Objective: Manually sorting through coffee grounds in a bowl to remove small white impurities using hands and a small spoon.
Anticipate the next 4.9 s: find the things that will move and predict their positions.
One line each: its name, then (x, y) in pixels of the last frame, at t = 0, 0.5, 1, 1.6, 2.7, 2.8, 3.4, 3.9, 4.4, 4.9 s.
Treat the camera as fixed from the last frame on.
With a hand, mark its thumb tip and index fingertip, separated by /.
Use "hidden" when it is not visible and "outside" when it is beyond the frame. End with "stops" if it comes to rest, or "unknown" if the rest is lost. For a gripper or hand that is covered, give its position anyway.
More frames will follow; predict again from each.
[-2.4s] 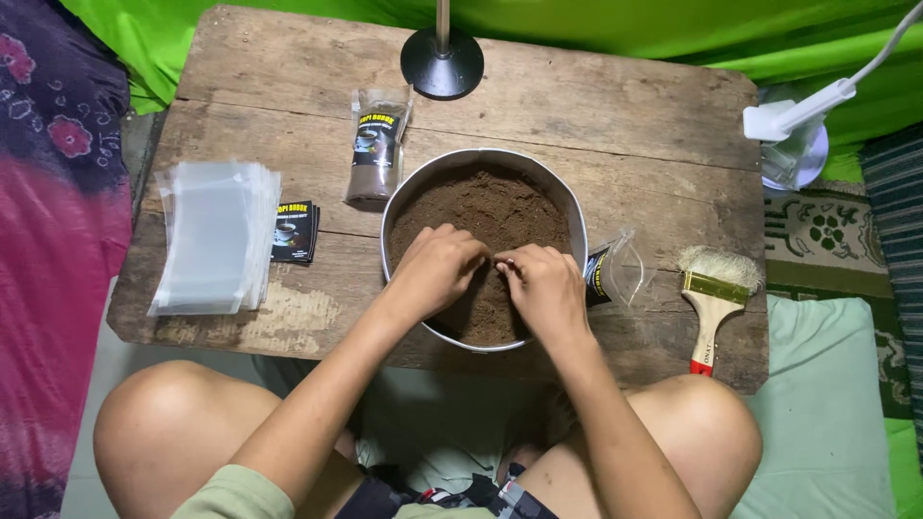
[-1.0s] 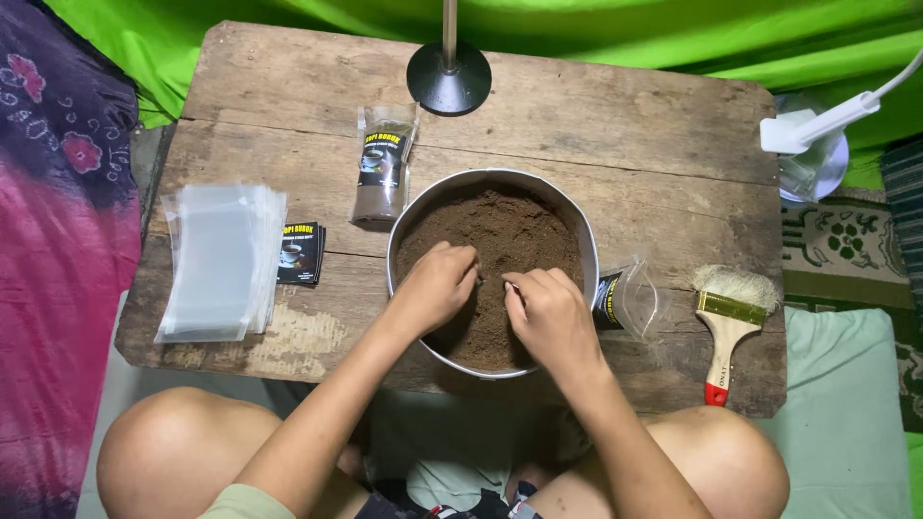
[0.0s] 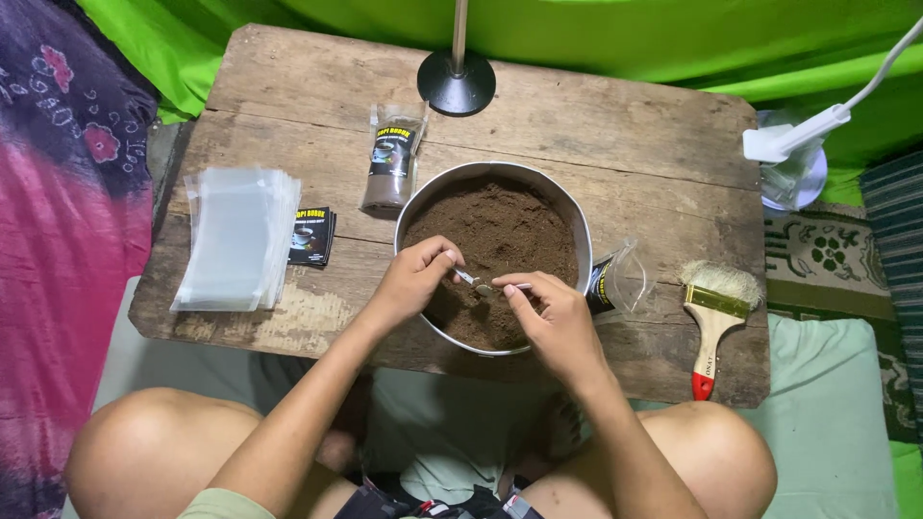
small metal spoon: (467, 278) (468, 279) (468, 277) (466, 275) (469, 275) (469, 273) (545, 240) (611, 278) (523, 255) (449, 276)
open clear pouch with black label: (616, 281) (616, 281) (616, 281) (616, 281) (616, 281) (616, 281) (620, 280) (599, 291) (623, 281) (611, 285)
left hand: (452, 252)/(465, 263) (454, 254)/(466, 263) (453, 251)/(466, 262) (452, 249)/(465, 258) (457, 251)/(468, 261) (456, 250)/(467, 259) (523, 216)/(537, 226) (593, 285)/(602, 281) (504, 242)/(515, 245) (439, 275)/(443, 272)
right hand: (510, 287)/(494, 283) (518, 281)/(502, 277) (514, 285)/(497, 283) (521, 281)/(505, 277) (514, 294)/(532, 254) (523, 295)/(533, 259) (589, 299)/(679, 235) (558, 290)/(606, 240) (596, 296)/(665, 232) (575, 298)/(633, 239)

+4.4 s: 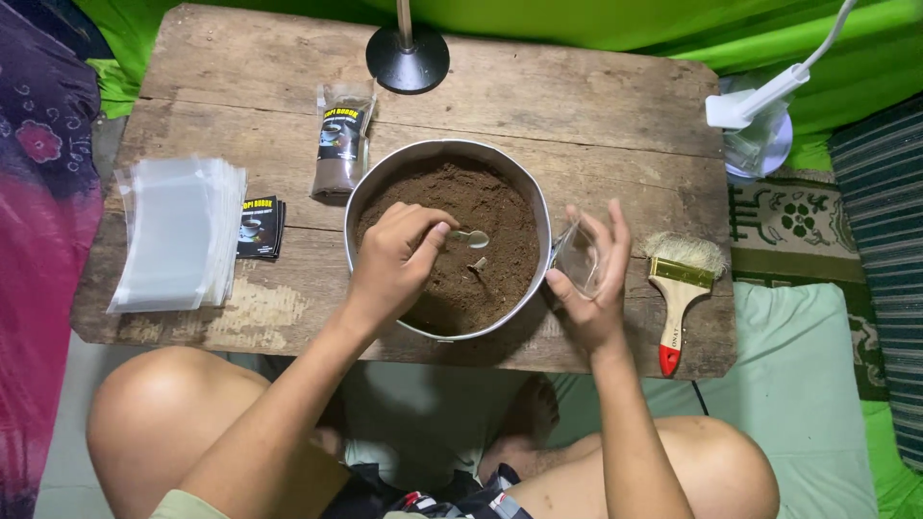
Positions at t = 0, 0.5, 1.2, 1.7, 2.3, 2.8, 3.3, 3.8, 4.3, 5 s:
small metal spoon: (466, 235) (400, 261) (402, 255) hidden hidden hidden hidden (430, 237) (413, 255) (411, 252)
small metal spoon: (477, 264) (477, 264) (477, 264) (477, 264) (477, 264) (465, 267) (470, 223) (461, 235) (447, 253) (441, 243)
open clear pouch with black label: (577, 257) (566, 262) (565, 275) (571, 262) stops
left hand: (444, 222)/(456, 225) (388, 261)/(393, 257) (394, 263)/(395, 258) (405, 254)/(407, 245) (432, 258)/(433, 251) (437, 281)/(434, 281) (420, 200)/(412, 207) (425, 210)/(427, 220) (403, 232)/(414, 239) (403, 231)/(412, 237)
right hand: (545, 274)/(613, 203) (526, 277)/(585, 213) (524, 301)/(585, 211) (534, 284)/(593, 211) (477, 323)/(461, 306) (462, 273)/(455, 256) (472, 225)/(464, 216) (464, 237)/(454, 226) (442, 256)/(430, 247) (449, 238)/(435, 228)

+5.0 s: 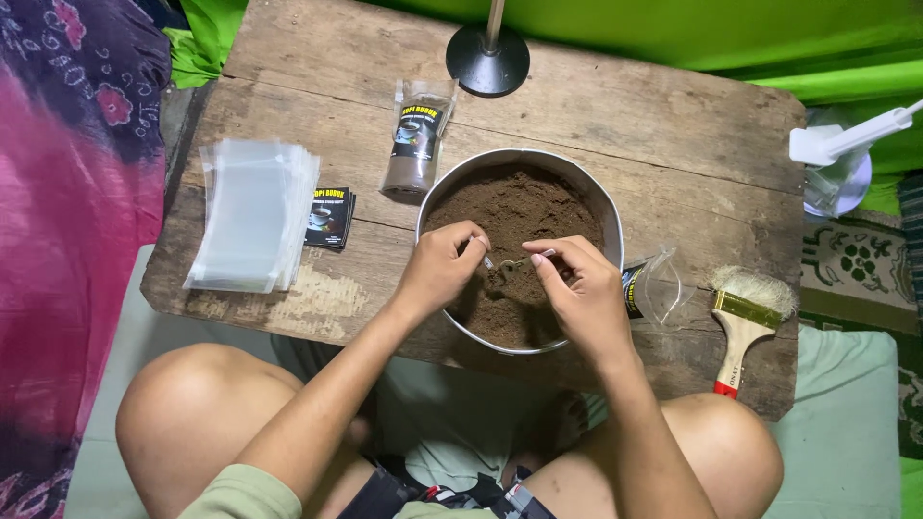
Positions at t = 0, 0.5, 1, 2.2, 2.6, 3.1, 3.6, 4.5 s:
small metal spoon: (487, 262) (488, 264) (489, 267) (494, 269) (494, 269) (492, 265) (493, 247) (626, 273)
small metal spoon: (525, 259) (523, 266) (524, 277) (526, 279) (524, 282) (546, 272) (536, 283) (536, 283)
open clear pouch with black label: (650, 288) (650, 288) (650, 288) (650, 288) (650, 288) (650, 288) (650, 288) (622, 291)
left hand: (482, 240)/(490, 248) (482, 240)/(491, 247) (482, 242)/(490, 247) (488, 247)/(498, 254) (488, 247)/(497, 255) (487, 245)/(497, 252) (480, 225)/(493, 230) (616, 273)/(625, 263)
right hand: (536, 255)/(524, 245) (535, 266)/(522, 255) (535, 278)/(524, 268) (535, 278)/(524, 270) (534, 280)/(522, 272) (553, 275)/(545, 265) (566, 311)/(560, 291) (582, 287)/(623, 243)

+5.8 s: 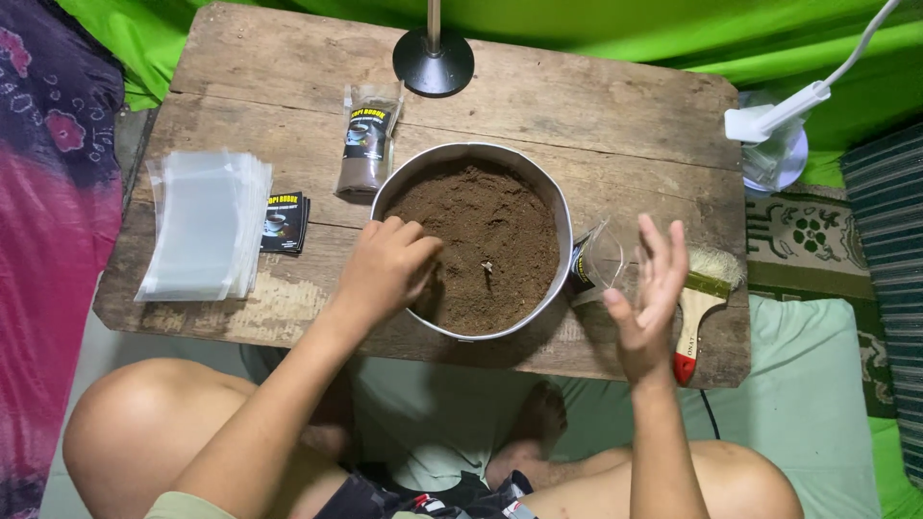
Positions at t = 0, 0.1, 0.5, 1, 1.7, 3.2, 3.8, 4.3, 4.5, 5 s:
small metal spoon: (486, 268) (486, 268) (486, 268) (490, 269) (495, 269) hidden hidden hidden (496, 252) (509, 254)
left hand: (431, 260)/(435, 248) (420, 265)/(423, 260) (416, 270)/(409, 266) (442, 284)/(435, 278) (464, 246)/(457, 253) (446, 243)/(436, 248) (456, 278)/(449, 282) (466, 285)/(472, 285) (453, 240)/(452, 245) (434, 238)/(426, 245)
right hand: (601, 292)/(676, 223) (616, 294)/(700, 233) (494, 296)/(490, 262) (481, 271)/(473, 264) (498, 278)/(494, 283) (504, 255)/(494, 267) (482, 286)/(480, 294) (482, 292)/(483, 303) (489, 253)/(483, 257) (506, 254)/(502, 267)

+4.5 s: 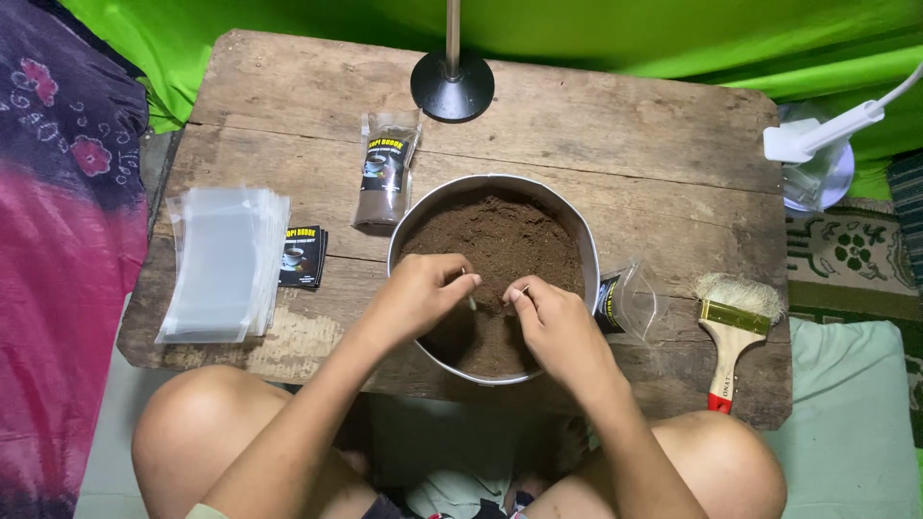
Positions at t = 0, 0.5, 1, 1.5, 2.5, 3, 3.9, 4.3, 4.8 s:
small metal spoon: (470, 296) hidden hidden hidden (457, 242) (465, 289) (463, 292) (463, 291) (466, 298)
small metal spoon: (519, 291) (534, 292) hidden hidden (527, 277) (507, 304) (500, 315) (513, 312) (494, 310)
left hand: (475, 282)/(474, 285) (455, 278)/(447, 284) (455, 280)/(444, 286) (457, 289)/(453, 294) (467, 242)/(472, 244) (455, 269)/(465, 275) (456, 271)/(464, 277) (456, 271)/(464, 276) (462, 278)/(469, 284)
right hand: (512, 294)/(506, 297) (530, 295)/(526, 305) (523, 306)/(524, 318) (522, 294)/(519, 304) (530, 270)/(513, 266) (526, 308)/(499, 295) (518, 324)/(496, 318) (524, 316)/(505, 308) (510, 316)/(489, 310)

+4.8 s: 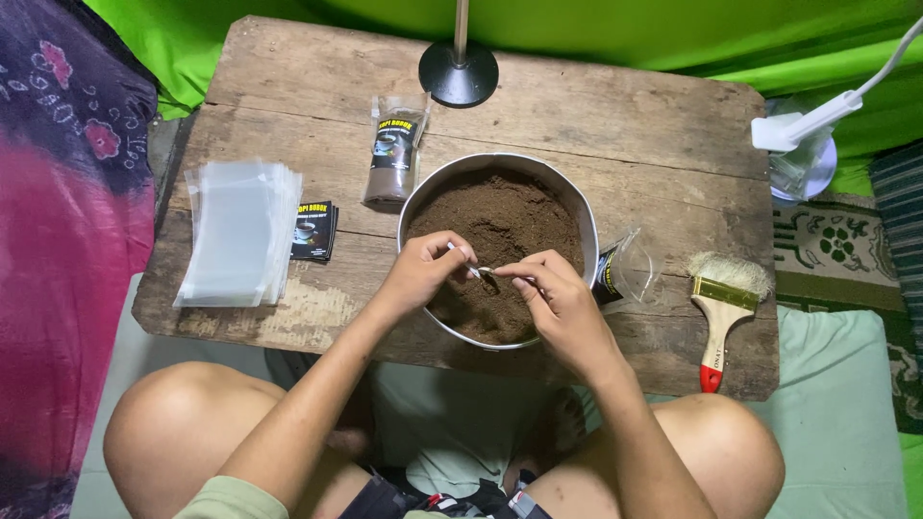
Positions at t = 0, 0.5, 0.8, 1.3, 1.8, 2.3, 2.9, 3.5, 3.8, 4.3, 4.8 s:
small metal spoon: (500, 272) (501, 278) (504, 277) (519, 284) (511, 278) (518, 272) (525, 281) (519, 272) (516, 274) (514, 271) (528, 264)
right hand: (515, 278)/(496, 273) (521, 285)/(499, 287) (525, 284)/(505, 284) (530, 281)/(516, 284) (522, 271)/(507, 273) (538, 265)/(522, 267) (539, 273)/(524, 277) (536, 265)/(521, 268) (534, 265)/(518, 268) (534, 265)/(516, 267) (547, 259)/(529, 258)

